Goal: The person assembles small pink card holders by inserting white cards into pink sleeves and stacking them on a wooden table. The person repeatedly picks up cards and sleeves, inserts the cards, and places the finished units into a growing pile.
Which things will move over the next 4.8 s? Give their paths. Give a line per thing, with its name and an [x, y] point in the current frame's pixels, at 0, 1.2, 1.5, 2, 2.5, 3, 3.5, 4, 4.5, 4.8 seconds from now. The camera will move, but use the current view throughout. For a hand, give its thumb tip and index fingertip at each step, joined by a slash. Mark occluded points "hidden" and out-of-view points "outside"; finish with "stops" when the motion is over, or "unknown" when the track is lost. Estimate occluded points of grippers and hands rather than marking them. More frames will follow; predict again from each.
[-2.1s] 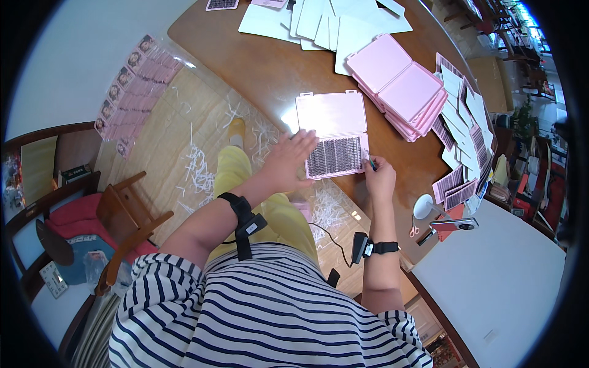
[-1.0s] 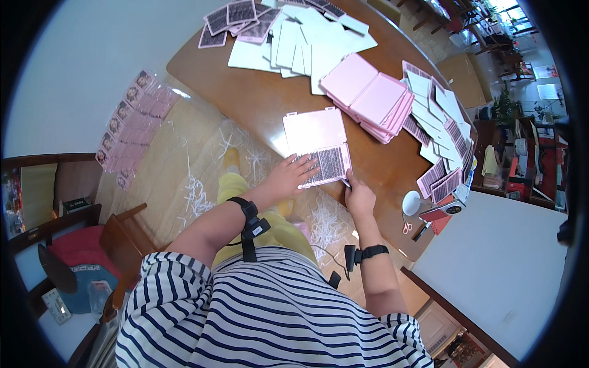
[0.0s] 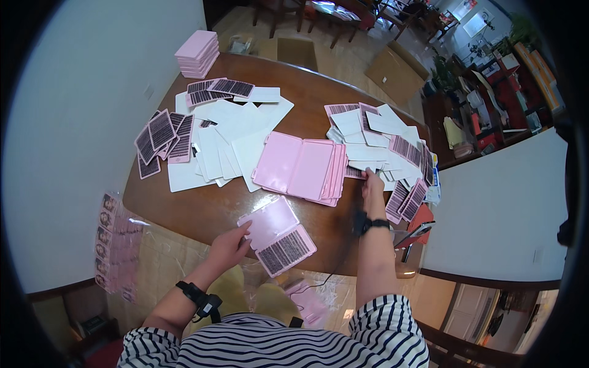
pink hinged plastic case: [276, 236] [336, 334] [336, 334] [336, 334] [336, 334] [336, 334] [336, 334] [336, 334] [336, 334] [240, 239]
pink eyelash card with white back: [366, 165] [325, 274] [318, 267] [315, 277] [298, 256] [315, 275] [276, 242] [284, 249] [280, 220] [282, 221]
small metal tweezers: hidden [343, 248] [344, 247] [344, 246] [332, 248] [320, 249] [321, 248] [322, 246] [314, 209] [313, 209]
left hand: [250, 243]/[250, 221] [319, 243]/[347, 235] [301, 235]/[335, 226] [296, 240]/[337, 234] [276, 222]/[309, 210] [304, 242]/[334, 237] [297, 252]/[276, 209] [301, 279]/[285, 237] [250, 245]/[240, 227] [253, 248]/[243, 227]
right hand: [368, 166]/[366, 171] [346, 252]/[345, 252] [324, 294]/[327, 294] [349, 251]/[350, 254] [323, 306]/[329, 304] [323, 254]/[319, 257] [323, 305]/[335, 298] [311, 249]/[312, 242] [305, 213]/[306, 207] [304, 214]/[306, 210]

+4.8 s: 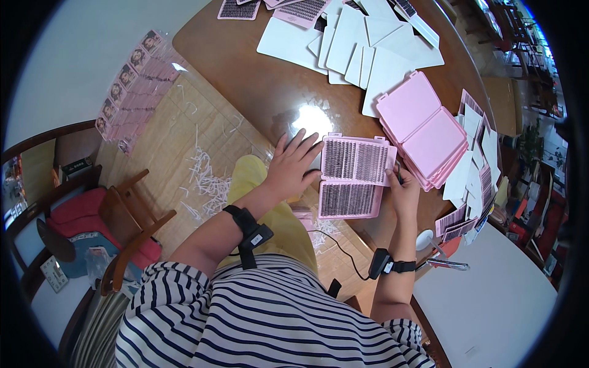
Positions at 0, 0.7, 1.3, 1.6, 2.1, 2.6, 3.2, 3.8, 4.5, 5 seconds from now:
pink hinged plastic case: [352, 181] [353, 178] [353, 178] [353, 177] [356, 177] [357, 182] [362, 202] [377, 275] [383, 235] [391, 233]
small metal tweezers: [399, 174] [396, 173] [395, 173] [393, 172] [393, 175] [379, 195] [387, 218] hidden hidden [386, 254]
left hand: [317, 173]/[322, 144] [321, 178]/[329, 150] [324, 178]/[339, 155] [326, 179]/[341, 157] [326, 177]/[341, 157] [324, 176]/[341, 156] [314, 157]/[310, 144] [360, 241]/[372, 227] [367, 215]/[374, 196] [371, 202]/[369, 188]
right hand: [388, 171]/[389, 168] [388, 169]/[390, 165] [386, 169]/[389, 166] [385, 168]/[387, 163] [388, 173]/[393, 169] [377, 194]/[383, 180] [382, 219]/[380, 214] [411, 228]/[401, 217] [372, 231]/[360, 225] [386, 250]/[389, 248]

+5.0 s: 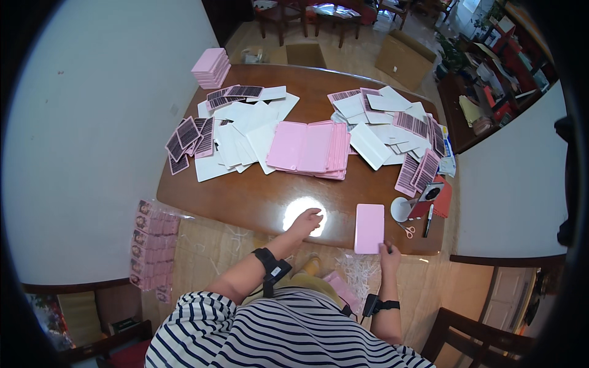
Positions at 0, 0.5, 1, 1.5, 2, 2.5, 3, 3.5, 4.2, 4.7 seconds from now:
pink eyelash card with white back: [188, 132] [188, 132] [185, 131] [220, 160] [275, 213] [264, 216] [271, 242] [268, 241] [249, 215] [266, 220]
small metal tweezers: [387, 247] [354, 227] [330, 227] [280, 168] [299, 185] [305, 190] [311, 196] [306, 193] [297, 236] [286, 224]
left hand: [323, 219]/[321, 213] [223, 138]/[209, 130] [199, 124]/[175, 129] [210, 147]/[231, 124] [260, 198]/[290, 166] [241, 198]/[265, 159] [241, 225]/[276, 176] [241, 224]/[273, 174] [234, 201]/[248, 173] [255, 207]/[266, 179]
right hand: [384, 244]/[387, 241] [349, 223]/[352, 220] [326, 224]/[330, 224] [282, 174]/[283, 174] [302, 187]/[303, 191] [321, 261]/[327, 260] [314, 203]/[320, 205] [309, 201]/[316, 204] [296, 243]/[301, 243] [287, 230]/[290, 232]

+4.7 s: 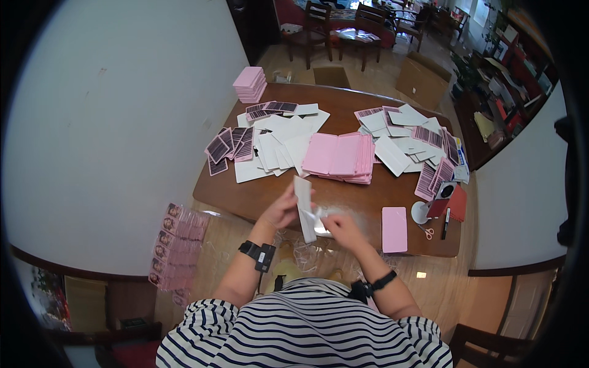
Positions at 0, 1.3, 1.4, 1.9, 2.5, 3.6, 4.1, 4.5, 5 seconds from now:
pink hinged plastic case: [331, 155] [332, 152] [336, 152] [298, 197] [285, 190] [283, 188] [282, 187] [285, 190] [288, 191]
pink eyelash card with white back: [305, 209] [365, 242] [367, 240] [341, 225] [315, 217] stops
small metal tweezers: [319, 217] [391, 246] [395, 244] [378, 222] [347, 214] [341, 216] [340, 215] [338, 216] [335, 217]
left hand: [296, 196]/[304, 177] [338, 171]/[344, 174] [329, 173]/[335, 175] [293, 221]/[294, 226] [293, 237]/[285, 207] [294, 236]/[284, 208] [299, 236]/[287, 209] [305, 237]/[300, 215] [304, 237]/[301, 216]
right hand: [321, 221]/[322, 226] [386, 246]/[388, 243] [389, 244]/[391, 240] [368, 222]/[368, 224] [338, 214]/[339, 214] [334, 215]/[337, 213] stops

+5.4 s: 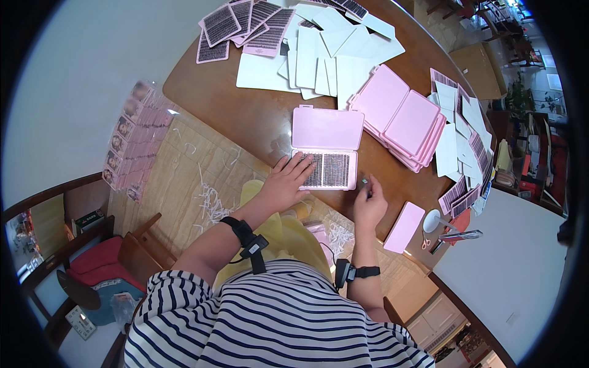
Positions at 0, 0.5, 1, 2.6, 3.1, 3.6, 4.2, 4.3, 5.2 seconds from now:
pink hinged plastic case: [326, 148] [319, 146] [317, 141] [342, 158] stops
pink eyelash card with white back: [325, 170] [328, 169] [337, 172] [332, 182] stops
pink eyelash card with white back: [446, 152] [446, 152] [446, 159] [369, 242] [349, 210] [358, 239] [323, 178] [314, 186] [335, 152]
small metal tweezers: [364, 182] [366, 190] hidden [389, 210] [396, 207] [404, 205] hidden hidden [366, 175]
left hand: [305, 193]/[314, 165] [303, 190]/[308, 163] [322, 191]/[329, 167] [383, 202]/[407, 191] [345, 166]/[391, 150] [363, 191]/[406, 184] [348, 209]/[363, 140] [343, 215]/[359, 148] [272, 118]/[272, 118]
right hand: [364, 186]/[366, 176] [367, 194]/[366, 184] [441, 180]/[436, 180] [388, 228]/[377, 225] [342, 255]/[347, 251] [406, 213]/[402, 215] [338, 256]/[345, 251] [342, 245]/[351, 239] [355, 171]/[357, 165]

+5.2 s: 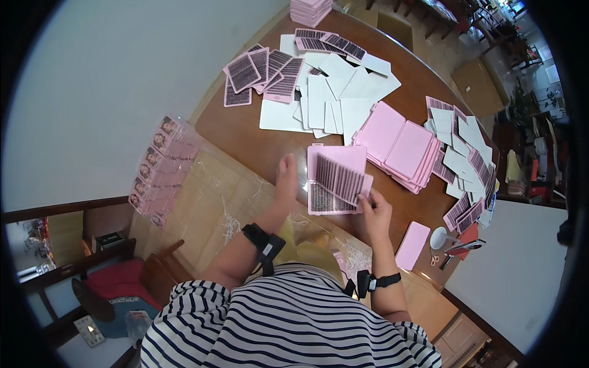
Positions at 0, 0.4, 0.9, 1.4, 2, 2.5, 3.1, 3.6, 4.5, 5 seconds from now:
pink hinged plastic case: [336, 179] [333, 189] [334, 191] [332, 190] [333, 190] [335, 194] [335, 196] [336, 196] [380, 261] [396, 273]
pink eyelash card with white back: [329, 200] [329, 216] [331, 214] [331, 214] [331, 214] [331, 214] [331, 214] [331, 215] hidden hidden
pink eyelash card with white back: [342, 180] [354, 197] [344, 186] [339, 183] [339, 183] [342, 184] [340, 182] [336, 179] hidden hidden
small metal tweezers: [371, 199] [375, 198] [379, 197] [374, 193] [372, 192] [371, 193] [367, 184] [358, 232] hidden hidden
left hand: [291, 154]/[290, 155] [312, 172]/[318, 172] [304, 180]/[312, 166] [309, 183]/[314, 165] [309, 184]/[313, 166] [325, 194]/[334, 175] [324, 192]/[334, 174] [319, 178]/[317, 154] [367, 245]/[377, 233] [381, 258]/[389, 242]
right hand: [361, 196]/[363, 191] [382, 204]/[379, 202] [367, 193]/[365, 192] [364, 191]/[361, 191] [362, 190]/[360, 189] [362, 190]/[360, 190] [367, 186]/[366, 181] [352, 238]/[353, 231] [410, 241]/[413, 226] [404, 238]/[401, 245]

